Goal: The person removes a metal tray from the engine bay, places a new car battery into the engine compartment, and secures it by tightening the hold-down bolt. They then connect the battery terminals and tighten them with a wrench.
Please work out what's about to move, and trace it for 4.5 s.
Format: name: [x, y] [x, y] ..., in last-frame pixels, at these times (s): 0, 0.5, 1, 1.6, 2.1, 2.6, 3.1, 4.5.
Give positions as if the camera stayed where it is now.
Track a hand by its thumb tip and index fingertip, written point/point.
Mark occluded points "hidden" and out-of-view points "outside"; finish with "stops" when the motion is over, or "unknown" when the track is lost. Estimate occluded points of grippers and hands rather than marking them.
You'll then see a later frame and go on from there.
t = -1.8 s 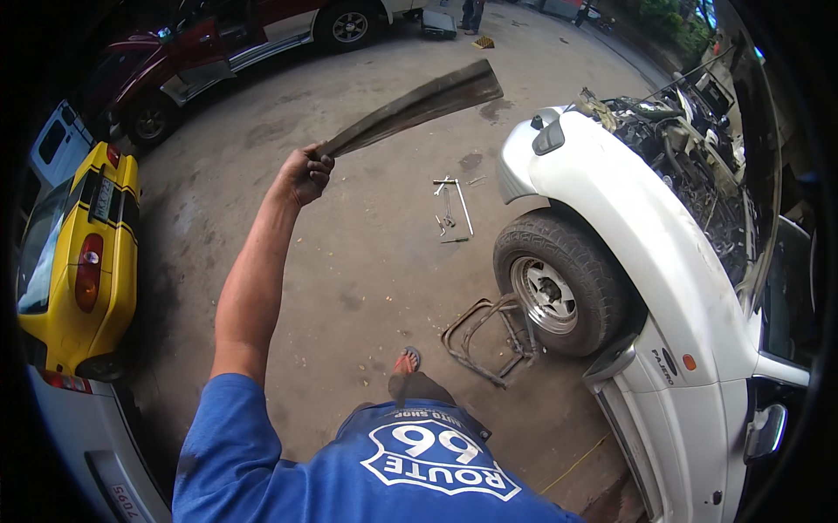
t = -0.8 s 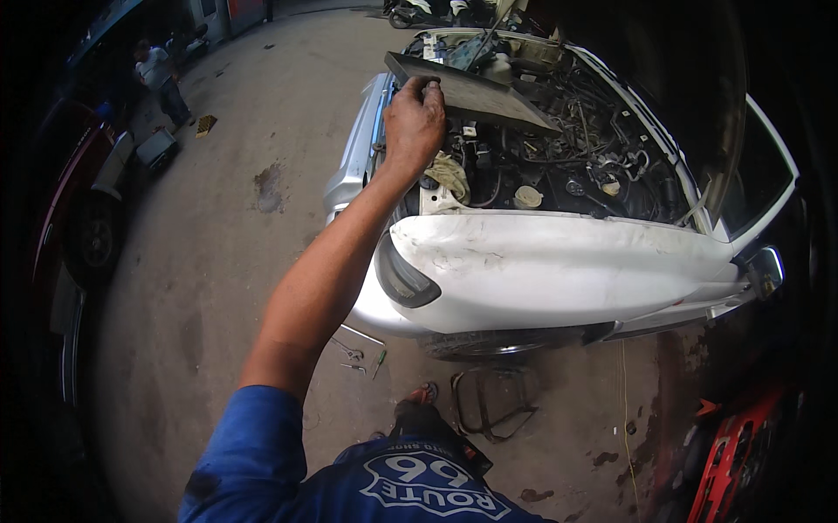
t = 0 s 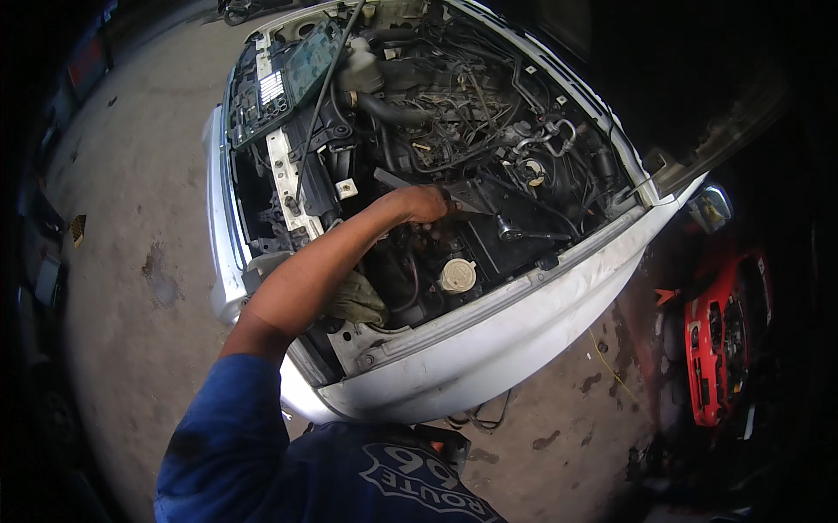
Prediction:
flat rectangular battery tray: [452, 200] [432, 210] [461, 162] [435, 204] [436, 210] [436, 216] stops
black car battery with orange label: [443, 445] [445, 451] [446, 454] [446, 455] [448, 460] [448, 464] [446, 460] [436, 457]
black battery cable with terminal: [403, 255] [403, 255] [403, 255] [403, 255] [403, 255] [403, 255] [403, 255] [418, 245]
left hand: [460, 207]/[448, 211] [393, 190]/[389, 186] [417, 150]/[412, 142] [386, 181]/[387, 175] [386, 190]/[389, 184] [397, 185]/[394, 187] [435, 209]/[418, 218] [417, 255]/[417, 245]
right hand: [513, 428]/[515, 425] [455, 435]/[455, 437] [439, 447]/[438, 451] [434, 451]/[432, 456] [430, 455]/[429, 461] [434, 464]/[432, 470] [429, 465]/[427, 469] [423, 467]/[423, 469]

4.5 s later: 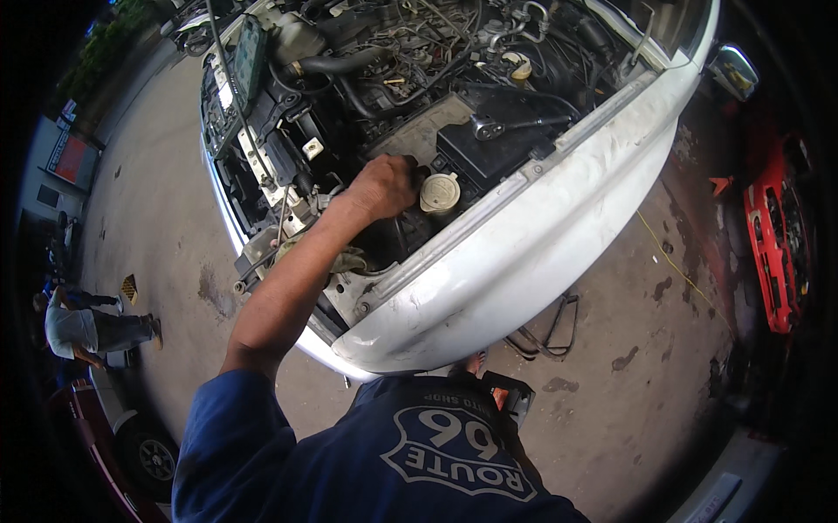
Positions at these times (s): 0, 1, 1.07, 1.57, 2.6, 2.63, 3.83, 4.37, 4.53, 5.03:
black car battery with orange label: [505, 395] [510, 413] [508, 409] [508, 387] [654, 373] [663, 361] [409, 90] [423, 99] [424, 109] [419, 112]
black battery cable with terminal: [409, 177] hidden hidden [393, 176] [393, 176] [393, 176] hidden [402, 191] [398, 185] [385, 161]
left hand: [405, 186]/[404, 176] [470, 403]/[474, 391] [468, 408]/[471, 397] [463, 396]/[462, 385] [613, 323]/[599, 332] [623, 304]/[606, 310] [362, 120]/[378, 156] [413, 188]/[389, 165] [417, 205]/[404, 174] [396, 144]/[380, 148]
right hand: [493, 408]/[494, 410] [499, 433]/[503, 437] [498, 428]/[502, 433] [502, 404]/[505, 408] [695, 435]/[703, 415] [719, 424]/[730, 400] [428, 31]/[414, 21] [422, 66]/[407, 59] [423, 89]/[418, 85] [419, 92]/[410, 90]

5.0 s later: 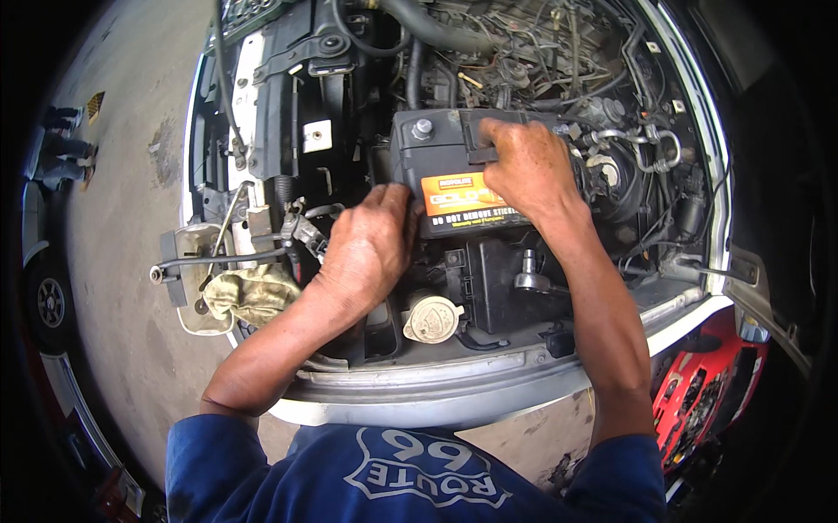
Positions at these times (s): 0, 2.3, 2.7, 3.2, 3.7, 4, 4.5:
battery hold-down bracket with rod: [209, 261] [209, 261] [209, 261] [209, 261] [209, 261] [246, 248] [245, 266]
black battery cable with terminal: [399, 222] [335, 260] stops
left hand: [426, 214]/[404, 201] [170, 266]/[170, 262] [186, 233]/[195, 219] [153, 183]/[178, 192] [160, 158]/[180, 172] [170, 151]/[181, 172] [169, 181]/[183, 193]
right hand: [499, 158]/[490, 143] [383, 363]/[401, 350] [381, 381]/[399, 373] [243, 310]/[275, 323] [243, 257]/[256, 267] [234, 268]/[252, 271] [247, 279]/[262, 295]

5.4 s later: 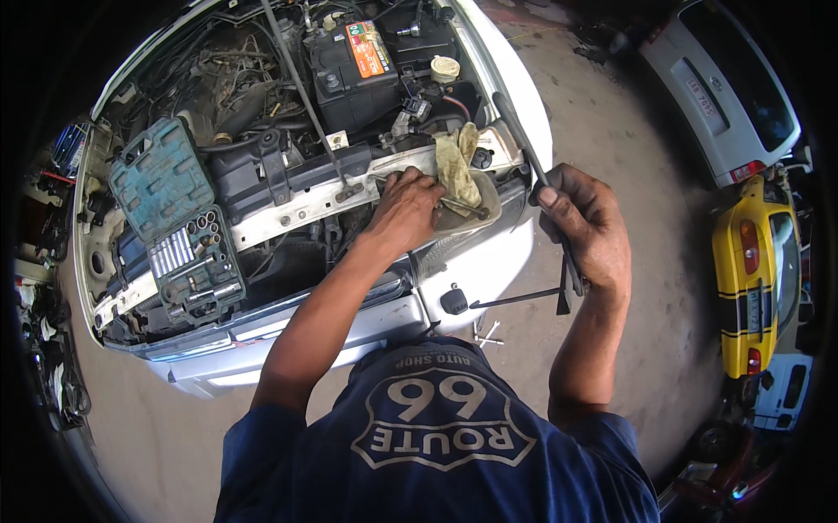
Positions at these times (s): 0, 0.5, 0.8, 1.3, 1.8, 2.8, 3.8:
battery hold-down bracket with rod: [550, 203] [633, 256] [675, 192] outside outside [329, 37] [345, 42]
metal J-bolt with washer: [452, 204] [474, 188] [479, 199] [450, 193] stops
left hand: [432, 214]/[438, 198] [445, 190]/[455, 178] [451, 204]/[460, 187] [309, 188]/[307, 162] [301, 32]/[287, 22] [307, 76]/[302, 70] [319, 79]/[313, 74]
right hand: [539, 191]/[542, 209] [634, 242]/[623, 255] [672, 173]/[661, 189] outside outside [338, 25]/[336, 29] [356, 31]/[356, 32]

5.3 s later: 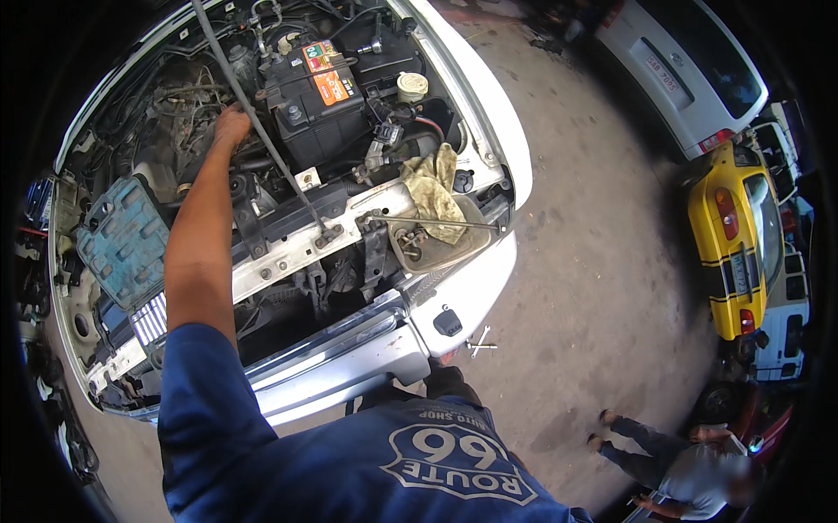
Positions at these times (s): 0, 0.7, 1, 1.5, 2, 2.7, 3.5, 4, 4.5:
metal J-bolt with washer: [432, 221] [432, 221] [432, 221] [466, 166] [614, 186] [577, 118] [520, 57] [491, 39] [454, 30]
left hand: [252, 118]/[247, 107] [419, 325]/[411, 309] [417, 255]/[417, 234] [430, 192]/[424, 169] [598, 197]/[595, 188] [567, 130]/[559, 125] [521, 70]/[515, 67] [504, 50]/[493, 48] [462, 49]/[454, 51]
right hand: [488, 455]/[487, 459] [549, 329]/[545, 328] [513, 372]/[512, 372] [547, 331]/[546, 333] [624, 178]/[618, 187] [588, 113]/[589, 114] [519, 53]/[521, 54] [487, 34]/[483, 32] [450, 17]/[445, 23]

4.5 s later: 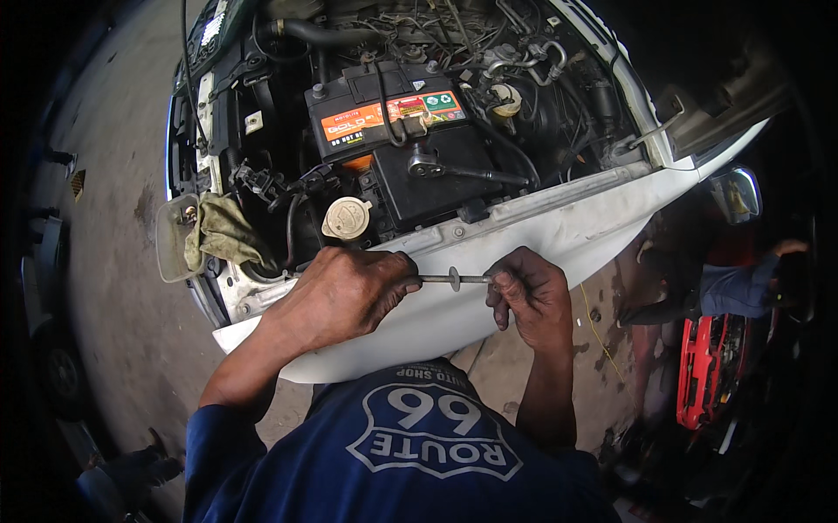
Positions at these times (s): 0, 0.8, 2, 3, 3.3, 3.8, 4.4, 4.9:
battery hold-down bracket with rod: [386, 102] [386, 102] [391, 110] [412, 130] [402, 112] [411, 110] [409, 112] [406, 116]
metal J-bolt with washer: [440, 278] [427, 280] [512, 63] [558, 148] [533, 134] [483, 135] [491, 104] [484, 101]
left hand: [404, 292]/[401, 279] [392, 299]/[382, 288] [381, 137]/[402, 108] [395, 116]/[399, 109] [382, 136]/[399, 126] [389, 108]/[405, 95] [387, 96]/[401, 93] [387, 97]/[400, 97]
right hand: [493, 279]/[490, 275] [464, 283]/[458, 275] [586, 52]/[582, 65] [605, 90]/[602, 96] [595, 80]/[592, 95] [496, 103]/[511, 123] [461, 151]/[458, 140] [450, 154]/[445, 146]

